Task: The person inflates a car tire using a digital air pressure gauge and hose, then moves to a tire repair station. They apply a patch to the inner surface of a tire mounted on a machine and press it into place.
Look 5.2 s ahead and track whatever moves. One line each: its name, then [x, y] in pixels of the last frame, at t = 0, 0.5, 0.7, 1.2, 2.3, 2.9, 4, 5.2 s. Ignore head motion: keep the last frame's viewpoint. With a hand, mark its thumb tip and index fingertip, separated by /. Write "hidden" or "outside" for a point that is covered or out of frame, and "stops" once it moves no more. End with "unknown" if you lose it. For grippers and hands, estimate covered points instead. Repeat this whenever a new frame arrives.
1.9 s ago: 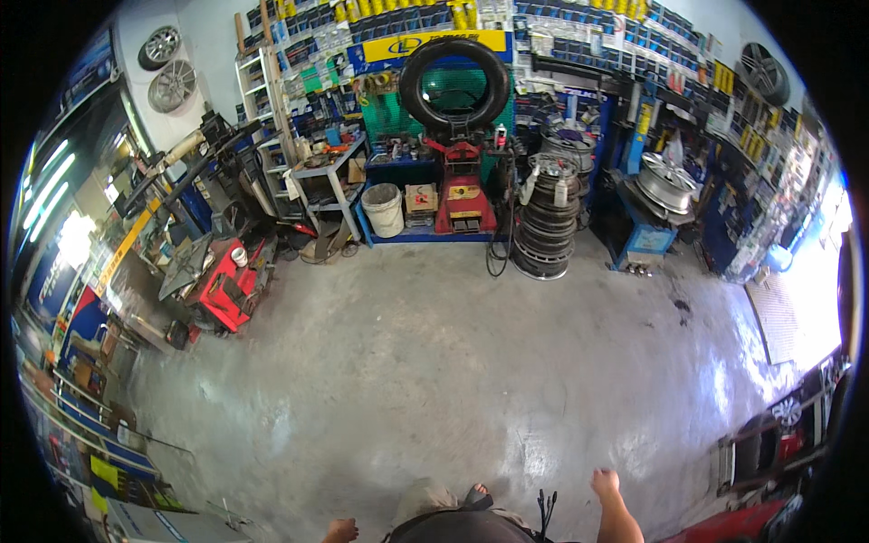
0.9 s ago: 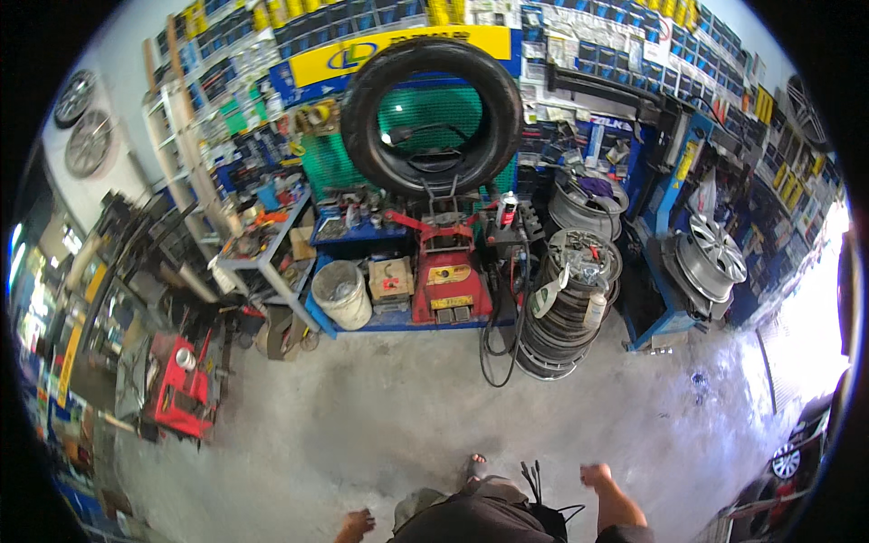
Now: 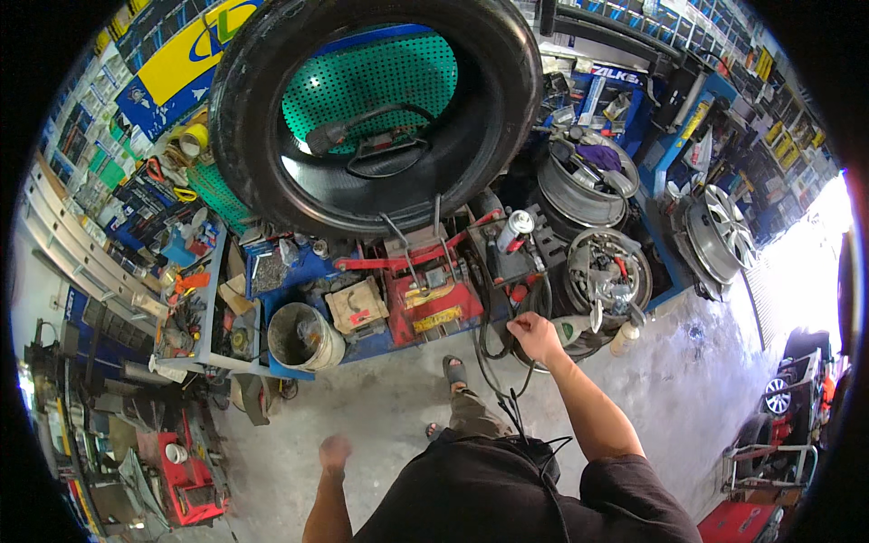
small clear plastic bag of patches: [288, 251] [288, 251] [288, 251] [288, 251] [288, 251] [307, 261] [306, 269] [295, 262]
left hand: [342, 439]/[344, 439] [344, 449]/[351, 455] [345, 416]/[351, 420] [342, 391]/[343, 399] [294, 486]/[302, 491] [298, 498]/[310, 504] [286, 278]/[287, 282] [292, 269]/[291, 272]
right hand: [510, 326]/[517, 325] [496, 285]/[509, 279] [499, 288]/[509, 280] [505, 263]/[516, 273] [295, 281]/[298, 278] [312, 259]/[316, 256] [310, 273]/[315, 271] [302, 272]/[306, 271]

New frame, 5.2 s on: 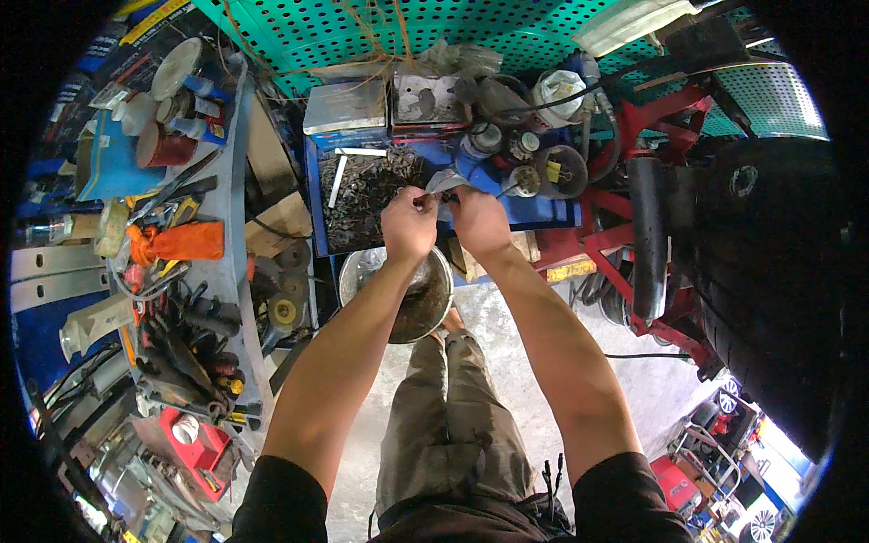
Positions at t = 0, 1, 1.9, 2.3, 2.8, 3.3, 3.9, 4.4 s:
small clear plastic bag of patches: [443, 183] [450, 184] [426, 173] [442, 173] stops
small round tire patch: hidden hidden [511, 274] [541, 296] [641, 478] [679, 536] [695, 539] [699, 538]
left hand: [432, 196]/[424, 197] [436, 192]/[427, 194] [459, 210]/[438, 167] [507, 272]/[504, 266] [622, 485]/[621, 473] [675, 538]/[678, 529] [697, 538]/[701, 528] [700, 537]/[703, 528]
right hand: [450, 203]/[454, 199] [473, 190]/[474, 183] [517, 272]/[513, 269] [559, 300]/[548, 294] [670, 476]/[646, 477] [694, 535]/[680, 533] [702, 538]/[698, 535] [706, 540]/[703, 536]

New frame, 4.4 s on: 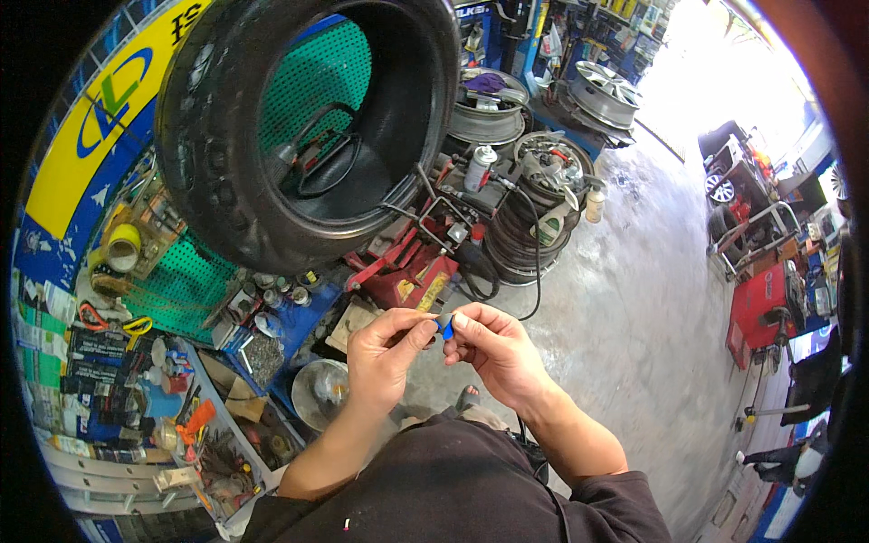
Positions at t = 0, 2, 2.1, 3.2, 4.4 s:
small round tire patch: [445, 327] [332, 390] [333, 388] [337, 337] [284, 238]
left hand: [429, 327]/[434, 318] [335, 391]/[344, 391] [333, 392]/[342, 391] [330, 361]/[335, 363] [177, 163]/[137, 173]
right hand: [464, 317]/[452, 321] [349, 385]/[328, 385] [349, 384]/[329, 384] [342, 340]/[348, 338] [289, 235]/[294, 237]

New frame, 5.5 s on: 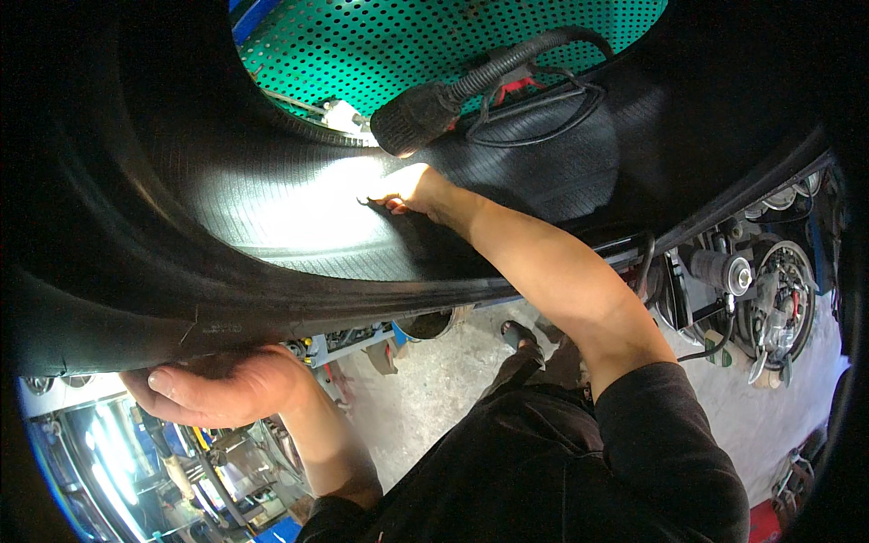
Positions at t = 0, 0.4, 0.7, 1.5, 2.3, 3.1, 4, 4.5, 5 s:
left hand: [152, 380]/[120, 342] [149, 379]/[121, 340] [150, 378]/[122, 338] [157, 364]/[127, 353] [152, 380]/[121, 345] [160, 378]/[125, 343] [240, 334]/[162, 308] [215, 321]/[127, 315] [386, 336]/[383, 328]
right hand: [368, 195]/[372, 199] [367, 190]/[370, 197] [368, 191]/[371, 197] [369, 200]/[378, 200] [368, 197]/[377, 198] [379, 204]/[386, 206] [419, 195]/[422, 188] [414, 169]/[417, 169] [496, 343]/[494, 337]

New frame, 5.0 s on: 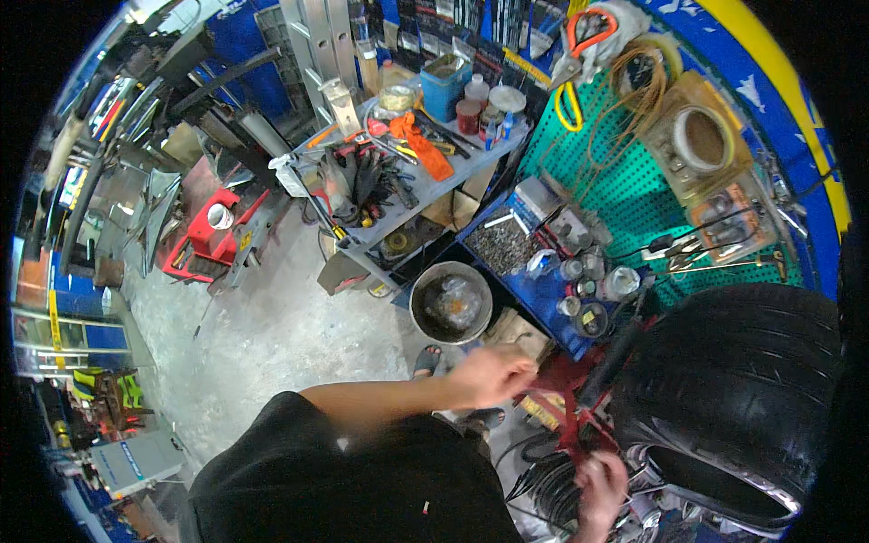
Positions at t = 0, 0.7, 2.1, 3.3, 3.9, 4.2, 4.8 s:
metal patch roller tool: hidden hidden hidden [614, 484] [676, 455] [688, 382] [677, 366]
left hand: [530, 379]/[530, 367] [378, 310]/[375, 301] [265, 172]/[264, 165] [568, 471]/[567, 465] unknown
right hand: [591, 464]/[592, 460] [471, 313]/[469, 309] [413, 316]/[424, 325] [605, 494]/[611, 493] [668, 471]/[662, 465] [651, 350]/[645, 350] [637, 332]/[631, 329]

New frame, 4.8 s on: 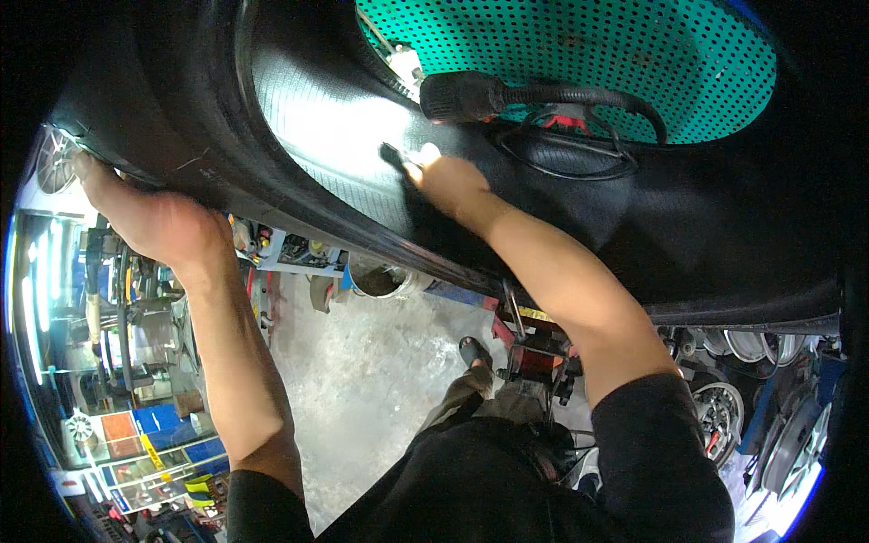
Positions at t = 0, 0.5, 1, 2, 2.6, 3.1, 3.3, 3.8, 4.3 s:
metal patch roller tool: [405, 157] [408, 165] [396, 158] [399, 157] [415, 159] [415, 149] [412, 149] [414, 147] [423, 152]
left hand: [92, 166]/[108, 119] [108, 168]/[100, 133] [130, 160]/[104, 137] [104, 178]/[112, 126] [104, 181]/[118, 128] [125, 182]/[98, 160] [126, 179]/[103, 156] [119, 179]/[107, 153] [126, 172]/[110, 147]
right hand: [408, 167]/[426, 168] [412, 173]/[424, 173] [399, 168]/[411, 156] [402, 159]/[421, 162] [411, 166]/[416, 159] [417, 160]/[441, 162] [409, 157]/[432, 150] stops

